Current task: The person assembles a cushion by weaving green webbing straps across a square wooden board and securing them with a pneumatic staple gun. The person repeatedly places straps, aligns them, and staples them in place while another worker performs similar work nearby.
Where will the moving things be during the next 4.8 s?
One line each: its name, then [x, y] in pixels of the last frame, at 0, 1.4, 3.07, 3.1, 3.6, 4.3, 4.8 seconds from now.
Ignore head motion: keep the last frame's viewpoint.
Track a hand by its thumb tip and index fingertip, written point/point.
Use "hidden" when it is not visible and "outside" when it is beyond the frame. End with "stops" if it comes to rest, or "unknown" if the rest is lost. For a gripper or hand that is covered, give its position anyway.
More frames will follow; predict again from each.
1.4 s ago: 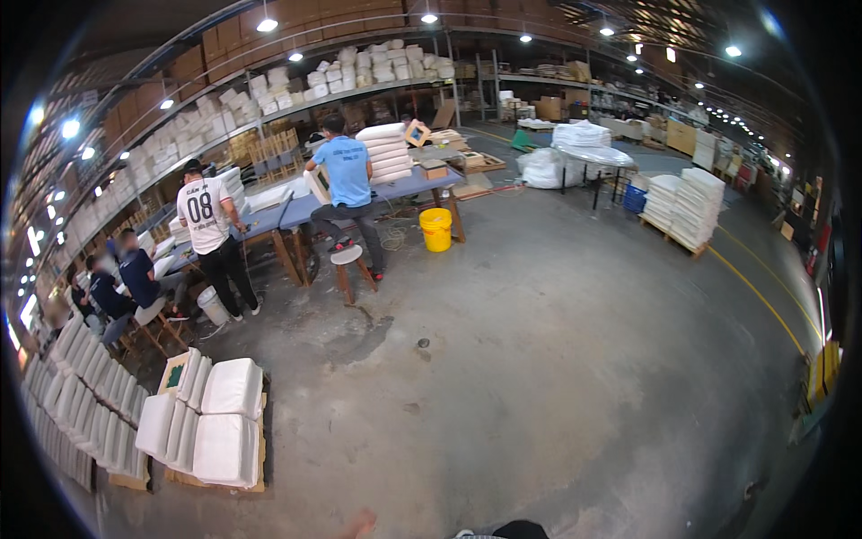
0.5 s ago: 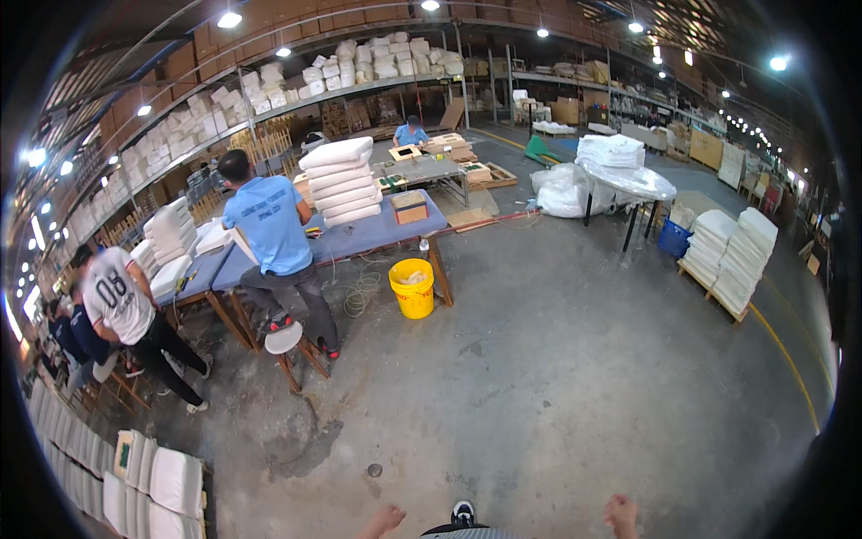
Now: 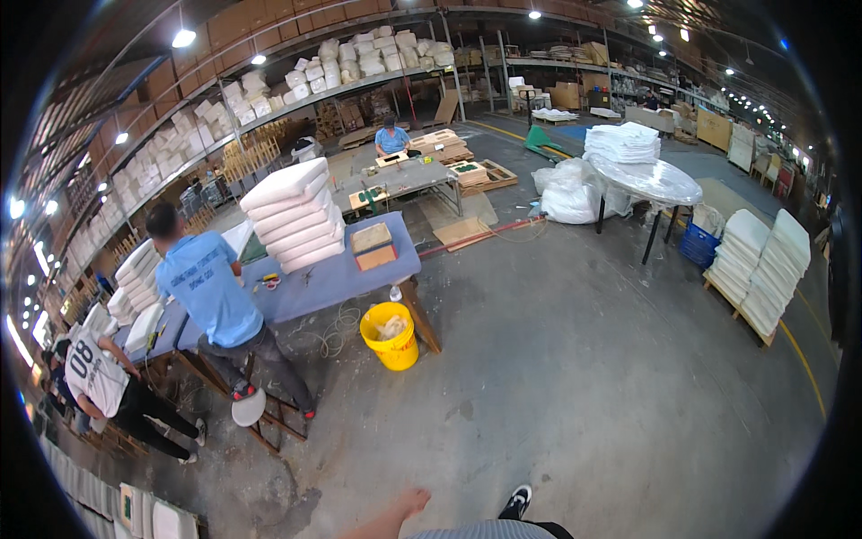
left hand: [438, 491]/[433, 498] [467, 271]/[464, 277] [392, 200]/[390, 206] [388, 198]/[386, 204] [363, 203]/[354, 207] stops
right hand: outside [564, 200]/[564, 202] [423, 185]/[424, 187] [417, 183]/[419, 185] [374, 191]/[374, 189] stops

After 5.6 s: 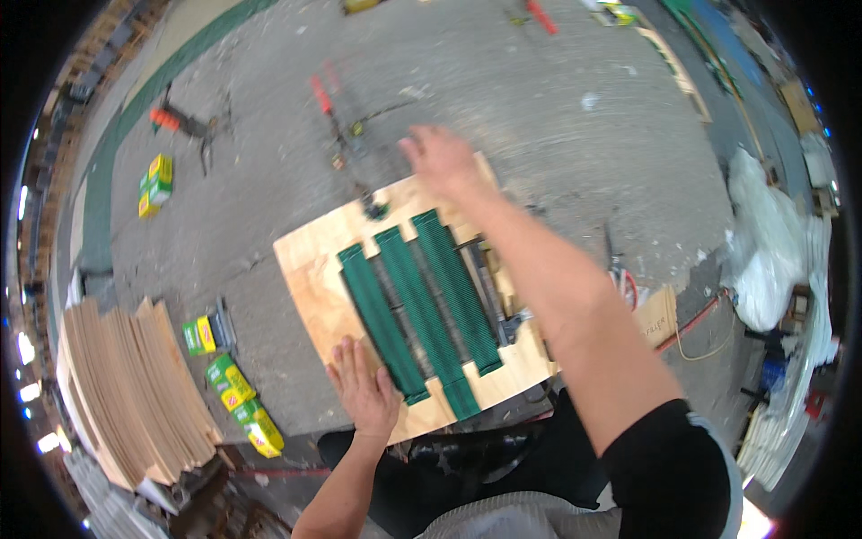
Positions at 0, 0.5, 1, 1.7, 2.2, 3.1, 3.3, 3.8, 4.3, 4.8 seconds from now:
long green webbing strap: [463, 403] [463, 403] [463, 403] [430, 415] [431, 411] [436, 426] [412, 454] [438, 457] [395, 377] [380, 359]
red and white handled scissors: [618, 276] [618, 276] [618, 276] [588, 322] [511, 382] [493, 383] [589, 302] [612, 295] stops
pneumatic staple gun: [501, 290] [501, 290] [501, 290] [501, 290] [501, 290] [501, 290] [501, 290] [504, 269] [597, 230] [582, 223]
left hand: [381, 368]/[354, 341] [357, 368]/[326, 348] [442, 432]/[437, 415] [401, 389]/[421, 388] [414, 371]/[427, 376] [431, 433]/[441, 418] [436, 469]/[438, 451] [452, 455]/[469, 438] [375, 346]/[368, 309] [366, 312]/[351, 280]
right hand: [402, 143]/[412, 127] [557, 277]/[564, 258] [582, 270]/[596, 254] [582, 322]/[585, 278] [523, 385]/[508, 362] [501, 378]/[486, 357] [571, 296]/[588, 269] [504, 271]/[525, 256] [594, 224]/[609, 212] [377, 102]/[382, 88]

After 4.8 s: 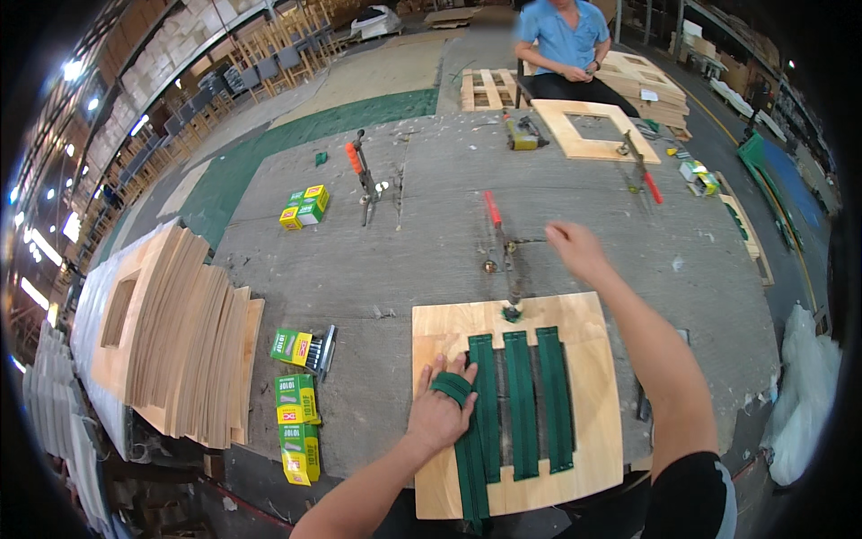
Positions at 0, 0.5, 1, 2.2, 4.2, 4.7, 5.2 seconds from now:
square wooden board with green webbing: [520, 402] [520, 402] [514, 404] [517, 465] [533, 415] [528, 408] [528, 408]
long green webbing strap: [466, 438] [467, 437] [460, 449] outside [481, 466] stops
left hand: [473, 394]/[474, 362] [475, 401]/[476, 368] [453, 381]/[452, 356] [433, 533]/[451, 504] [466, 412]/[472, 372] [463, 411]/[473, 373] [465, 396]/[467, 367]
right hand: [546, 230]/[548, 221] [474, 155]/[478, 169] [617, 385]/[621, 368] [610, 486]/[589, 476] [472, 159]/[487, 146] [472, 193]/[484, 183] [558, 297]/[559, 279]

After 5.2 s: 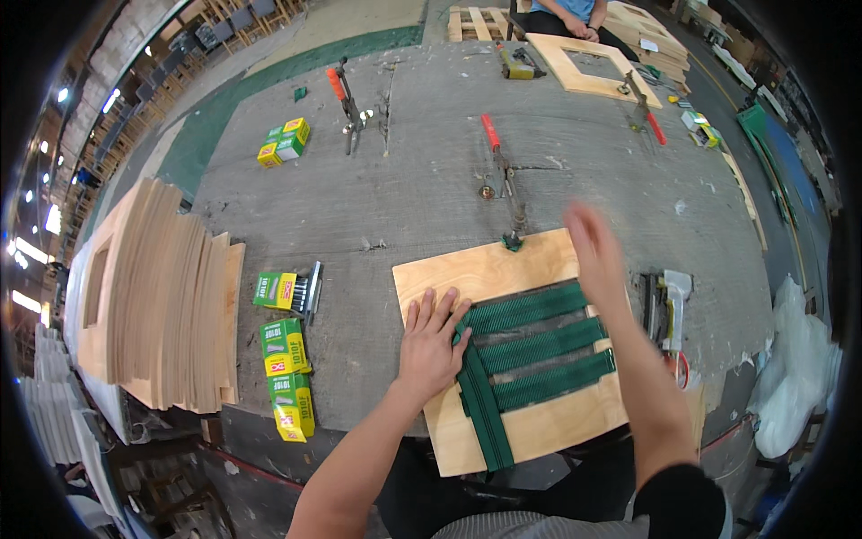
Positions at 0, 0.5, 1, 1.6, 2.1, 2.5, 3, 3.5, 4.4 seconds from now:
long green webbing strap: [481, 404] [535, 488] [522, 441] [518, 413] [508, 394] [503, 372] [504, 362] [490, 330] [505, 359]
left hand: [468, 330]/[470, 299] [544, 477]/[559, 437] [498, 382]/[492, 368] [502, 386]/[489, 375] [497, 361]/[488, 354] [483, 324]/[484, 324] [484, 308]/[477, 302] [474, 307]/[471, 301] [476, 283]/[474, 257]
right hand: [572, 224]/[571, 205] [522, 479]/[528, 458] [508, 472]/[509, 463] [506, 427]/[498, 402] [527, 374]/[500, 383] [509, 416]/[501, 400] [501, 424]/[505, 396] [510, 312]/[490, 324] [493, 425]/[493, 401]

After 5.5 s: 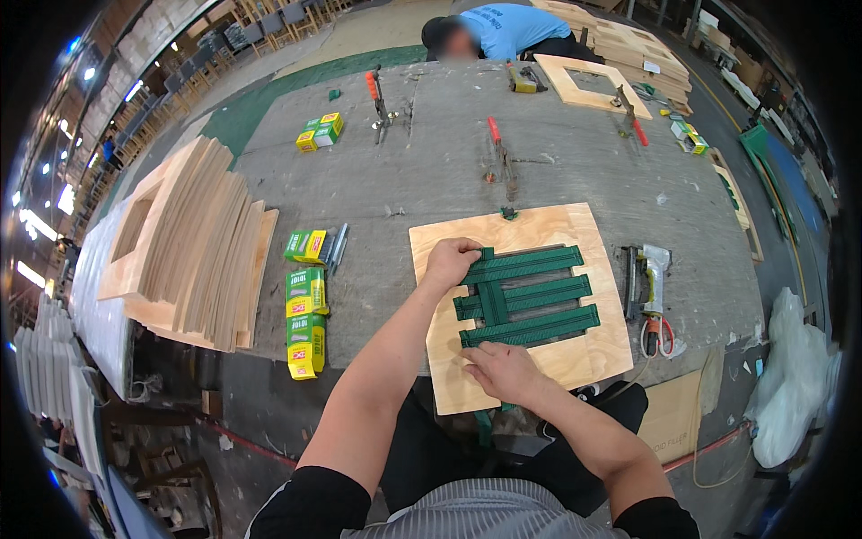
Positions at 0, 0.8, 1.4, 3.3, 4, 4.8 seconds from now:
left hand: [478, 253]/[479, 249] [513, 357]/[517, 347] [409, 333]/[402, 318] [425, 267]/[430, 253] [486, 278]/[479, 252] [490, 274]/[483, 250]
right hand: [469, 369]/[466, 354] [503, 377]/[501, 374] [490, 251]/[491, 242] [486, 249]/[488, 249] [483, 244]/[487, 241] [648, 287]/[659, 278]

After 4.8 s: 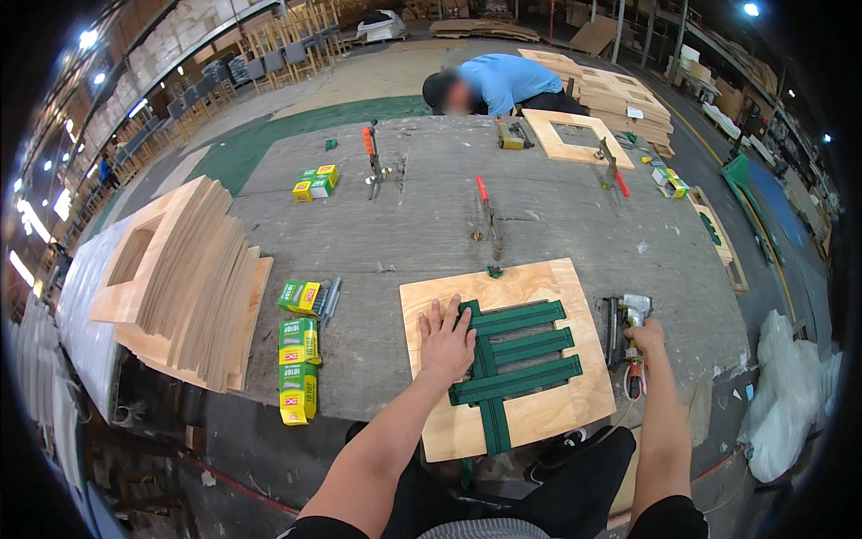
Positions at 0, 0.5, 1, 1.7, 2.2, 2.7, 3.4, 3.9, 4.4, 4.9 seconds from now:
long green webbing strap: [485, 367] [483, 367] [490, 407] [488, 407] [492, 408] [489, 408] [474, 361] [483, 413] [496, 443] [487, 417]
pneumatic staple gun: [629, 327] [610, 306] [490, 318] [480, 318] [479, 318] [481, 320] [509, 322] [576, 306] [583, 319] [583, 319]
left hand: [473, 330]/[466, 307] [470, 329]/[463, 306] [472, 332]/[465, 306] [467, 328]/[462, 308] [467, 332]/[463, 315] [460, 330]/[455, 317] [436, 338]/[434, 330] [489, 463]/[486, 447] [516, 500]/[526, 504] [470, 447]/[477, 422]
right hand: [625, 333]/[636, 323] [609, 275]/[610, 285] [477, 308]/[482, 300] [469, 311]/[474, 300] [469, 314]/[473, 306] [471, 318]/[476, 307] [498, 301]/[502, 297] [571, 297]/[585, 303] [498, 416]/[479, 430] [487, 432]/[479, 444]

